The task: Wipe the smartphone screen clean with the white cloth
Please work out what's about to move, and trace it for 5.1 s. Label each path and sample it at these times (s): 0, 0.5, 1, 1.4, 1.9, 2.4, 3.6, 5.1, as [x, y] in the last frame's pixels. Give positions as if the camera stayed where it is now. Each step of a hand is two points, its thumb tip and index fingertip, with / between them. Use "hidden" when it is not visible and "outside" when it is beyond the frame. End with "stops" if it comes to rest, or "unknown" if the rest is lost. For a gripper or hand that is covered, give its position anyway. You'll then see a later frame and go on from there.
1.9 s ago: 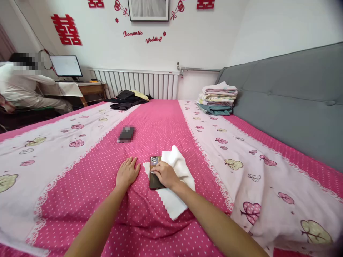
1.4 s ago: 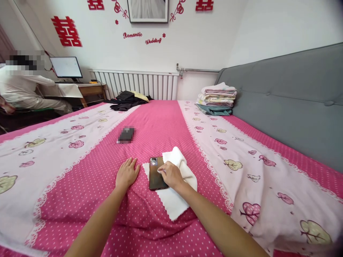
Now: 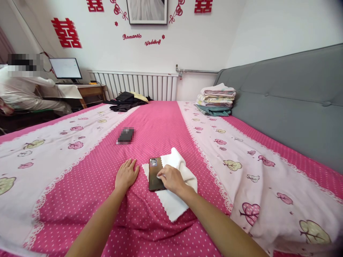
right hand: [161, 176]/[157, 176] [152, 177]/[149, 177] [163, 175]/[159, 172] [158, 184]/[149, 185] [160, 169]/[156, 168] [163, 180]/[158, 177] [160, 179]/[158, 179] [157, 182]/[154, 183]

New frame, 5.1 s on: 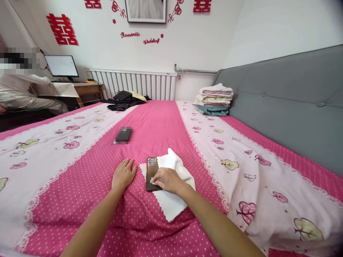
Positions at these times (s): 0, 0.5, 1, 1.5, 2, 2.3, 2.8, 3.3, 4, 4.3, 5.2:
right hand: [155, 182]/[152, 183] [161, 170]/[159, 170] [159, 183]/[154, 184] [159, 169]/[157, 169] [165, 179]/[162, 179] [157, 183]/[153, 184] [160, 174]/[158, 174] [154, 183]/[151, 184] [161, 175]/[159, 175] [158, 183]/[154, 185] [162, 179]/[159, 180]

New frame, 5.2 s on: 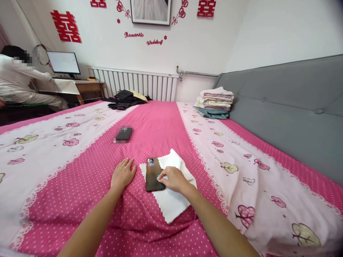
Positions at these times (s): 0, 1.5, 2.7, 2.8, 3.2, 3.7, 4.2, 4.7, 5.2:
right hand: [162, 180]/[158, 181] [151, 183]/[148, 184] [150, 182]/[147, 182] [151, 178]/[149, 178] [160, 179]/[157, 179] [149, 187]/[146, 187] [156, 175]/[153, 175] stops

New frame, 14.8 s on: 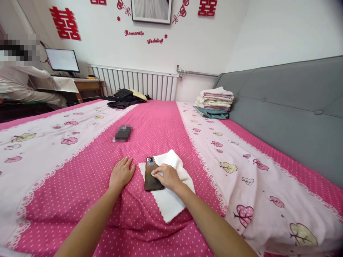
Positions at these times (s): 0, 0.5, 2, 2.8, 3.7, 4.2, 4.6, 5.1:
right hand: [155, 174]/[152, 174] [155, 185]/[151, 184] [159, 161]/[157, 161] [163, 169]/[162, 169] [167, 164]/[163, 159] [167, 165]/[161, 162] [170, 168]/[165, 168] [172, 167]/[168, 167]

